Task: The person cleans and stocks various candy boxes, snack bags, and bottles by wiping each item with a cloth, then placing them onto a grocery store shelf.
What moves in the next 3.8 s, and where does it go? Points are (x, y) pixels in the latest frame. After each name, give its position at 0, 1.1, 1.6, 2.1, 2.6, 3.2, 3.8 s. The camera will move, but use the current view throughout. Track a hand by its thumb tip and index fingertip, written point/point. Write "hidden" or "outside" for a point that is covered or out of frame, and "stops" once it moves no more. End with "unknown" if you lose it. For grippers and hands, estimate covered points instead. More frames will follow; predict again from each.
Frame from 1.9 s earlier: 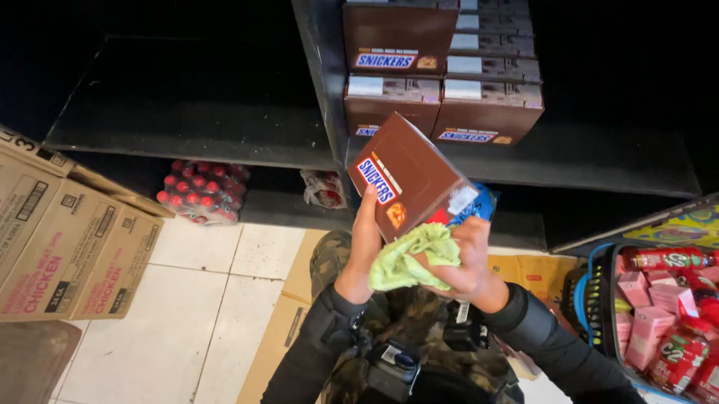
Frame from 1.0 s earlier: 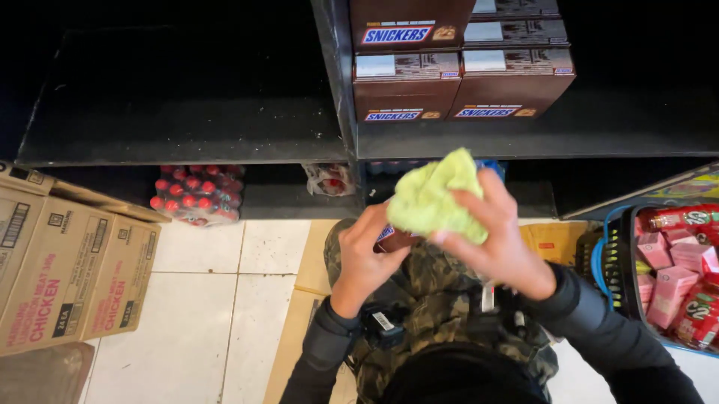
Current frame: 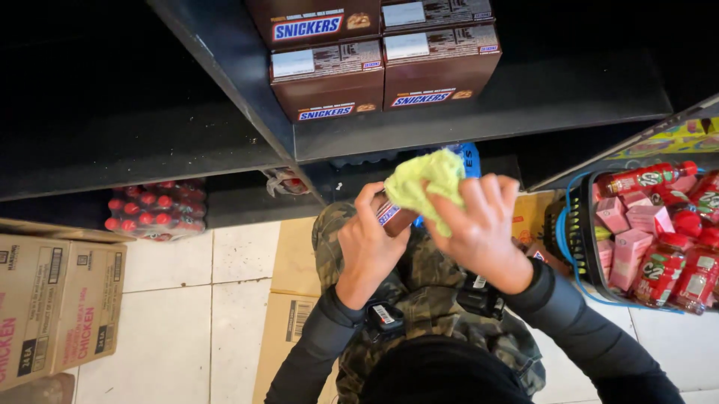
light green cleaning cloth: (427, 184) (454, 221) (416, 246) (438, 192) (440, 189) (437, 204) (436, 206)
brown Snickers box: (394, 213) (402, 190) (405, 195) (400, 221) (398, 228) (394, 230) (397, 223)
left hand: (409, 216)/(377, 182) (367, 185)/(383, 175) (363, 202)/(421, 198) (357, 198)/(411, 185) (354, 208)/(407, 208) (344, 213)/(399, 188) (357, 210)/(404, 192)
right hand: (429, 214)/(427, 189) (458, 252)/(462, 212) (424, 269)/(422, 236) (438, 222)/(444, 191) (442, 216)/(449, 185) (441, 225)/(452, 193) (439, 225)/(449, 194)

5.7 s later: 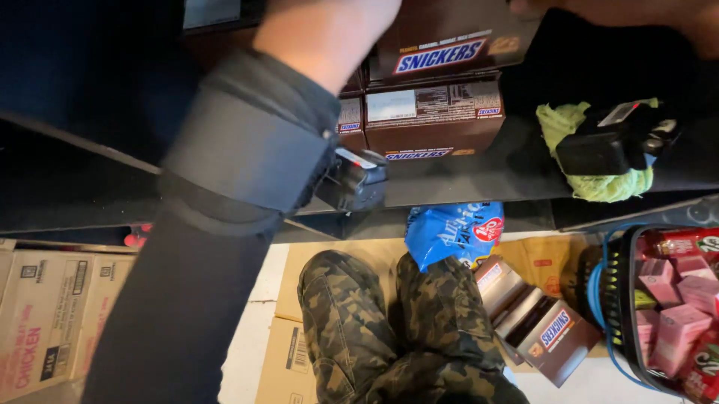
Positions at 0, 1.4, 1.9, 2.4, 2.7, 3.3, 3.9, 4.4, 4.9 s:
light green cleaning cloth: (595, 163) (595, 163) (595, 163) (566, 305) (552, 370) (540, 380) (539, 370) (546, 270) (369, 273)
brown Snickers box: (558, 340) (558, 340) (558, 340) (558, 340) (558, 340) (562, 351) (510, 314) (477, 303) (381, 237)

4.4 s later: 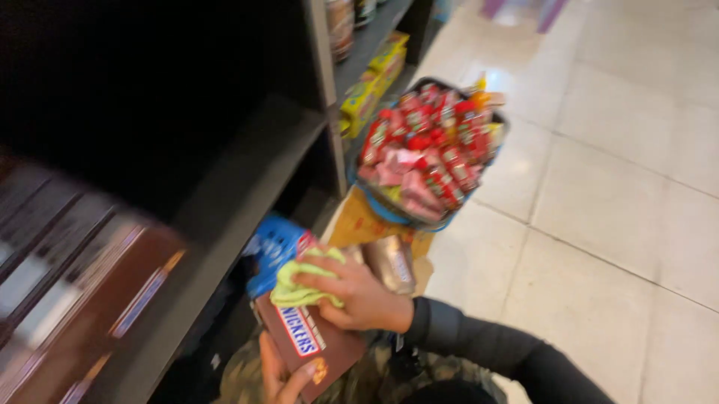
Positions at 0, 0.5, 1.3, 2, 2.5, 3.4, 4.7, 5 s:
light green cleaning cloth: (303, 278) outside outside outside outside outside outside outside
brown Snickers box: (311, 340) outside outside outside outside outside outside outside
left hand: (310, 365)/(286, 317) outside/(239, 381) outside/(219, 388) outside/(234, 385) outside outside/(245, 402) outside outside
right hand: (323, 301)/(294, 277) outside (239, 386)/(185, 396) (274, 398)/outside (262, 397)/(225, 398) outside outside outside

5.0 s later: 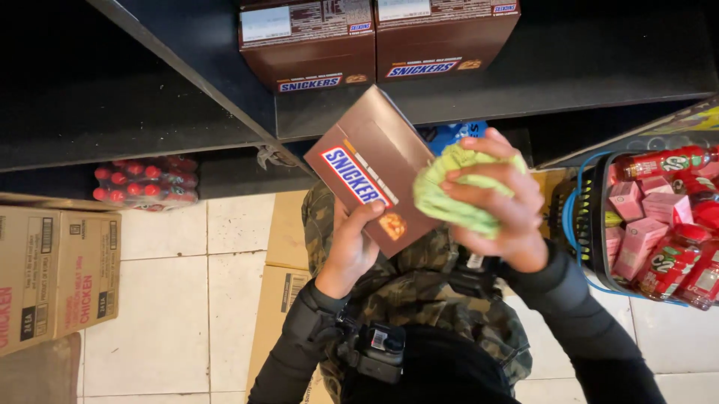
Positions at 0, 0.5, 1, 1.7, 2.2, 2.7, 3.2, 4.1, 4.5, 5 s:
light green cleaning cloth: (466, 189) (455, 153) (415, 193) (415, 202) (381, 264) (389, 258) (393, 256) (495, 188) (486, 157) (581, 35)
brown Snickers box: (374, 171) (410, 229) (405, 247) (386, 263) (369, 203) (343, 208) (348, 205) (380, 194) (350, 147) (427, 105)
left hand: (375, 204)/(368, 171) (381, 221)/(409, 213) (401, 239)/(387, 173) (380, 261)/(386, 198) (333, 220)/(374, 197) (311, 211)/(351, 176) (316, 198)/(360, 168) (348, 225)/(327, 185) (309, 194)/(292, 157) (375, 132)/(361, 102)
right hand: (449, 212)/(447, 186) (452, 185)/(448, 145) (413, 212)/(407, 183) (419, 208)/(405, 184) (385, 282)/(359, 254) (391, 273)/(367, 243) (384, 287)/(367, 230) (457, 226)/(493, 164) (490, 174)/(500, 139) (516, 106)/(527, 23)

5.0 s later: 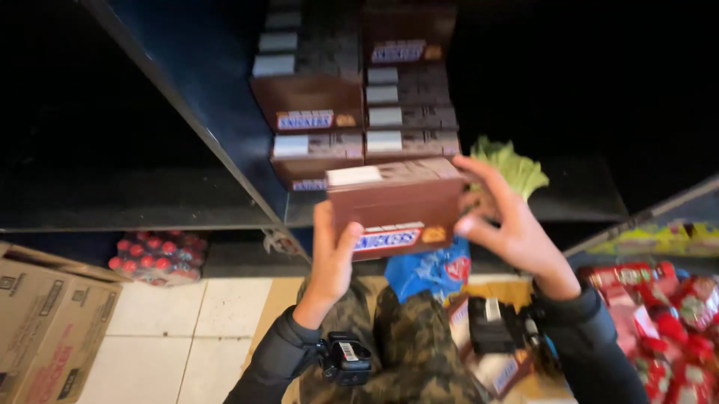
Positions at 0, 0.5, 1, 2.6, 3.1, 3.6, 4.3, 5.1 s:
light green cleaning cloth: (508, 171) (508, 171) (508, 171) (508, 171) (508, 171) (527, 279) (544, 376) (544, 365)
brown Snickers box: (395, 208) (467, 113) (447, 84) (425, 53) hidden hidden hidden hidden
brown Snickers box: (500, 368) (500, 368) (500, 368) (500, 368) (500, 368) (500, 368) (504, 354) (499, 336)
left hand: (354, 224)/(347, 201) (422, 131)/(399, 99) (399, 88)/(396, 71) (383, 28)/(385, 10) (432, 110)/(421, 112) (480, 294)/(482, 297) (473, 364)/(478, 347) (493, 338)/(489, 317)
right hand: (463, 215)/(466, 159) (507, 130)/(520, 74) (493, 93)/(495, 43) (464, 44)/(469, 22) unknown

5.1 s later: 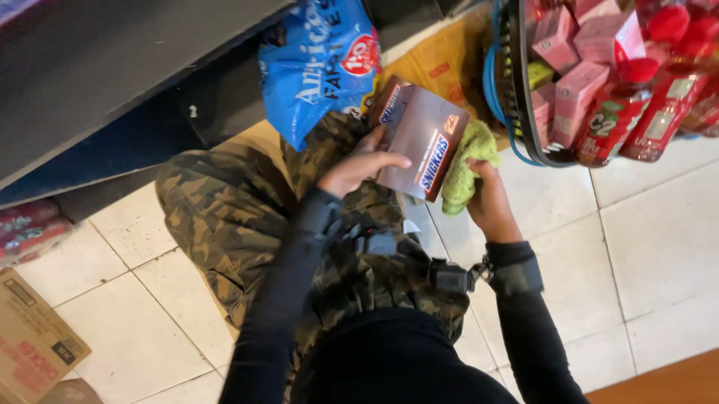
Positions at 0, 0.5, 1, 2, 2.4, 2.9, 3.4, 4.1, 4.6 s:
light green cleaning cloth: (467, 165) (310, 225) (196, 309) (139, 283) (150, 259) (147, 186) (130, 180) (183, 287) (182, 272)
brown Snickers box: (421, 143) (151, 315) (29, 379) outside outside outside outside outside outside
left hand: (404, 163)/(400, 131) (271, 257)/(257, 195) (227, 284)/(202, 227) (188, 315)/(166, 242) (205, 291)/(179, 217) (196, 268)/(169, 201) (166, 293)/(153, 232) (195, 290)/(183, 235) (236, 300)/(202, 248)
right hand: (474, 163)/(462, 150) (314, 239)/(302, 191) (209, 334)/(151, 322) (173, 307)/(99, 298) (171, 279)/(101, 269) (156, 201)/(97, 176) (146, 183)/(82, 164) (200, 296)/(150, 291) (192, 280)/(140, 269)

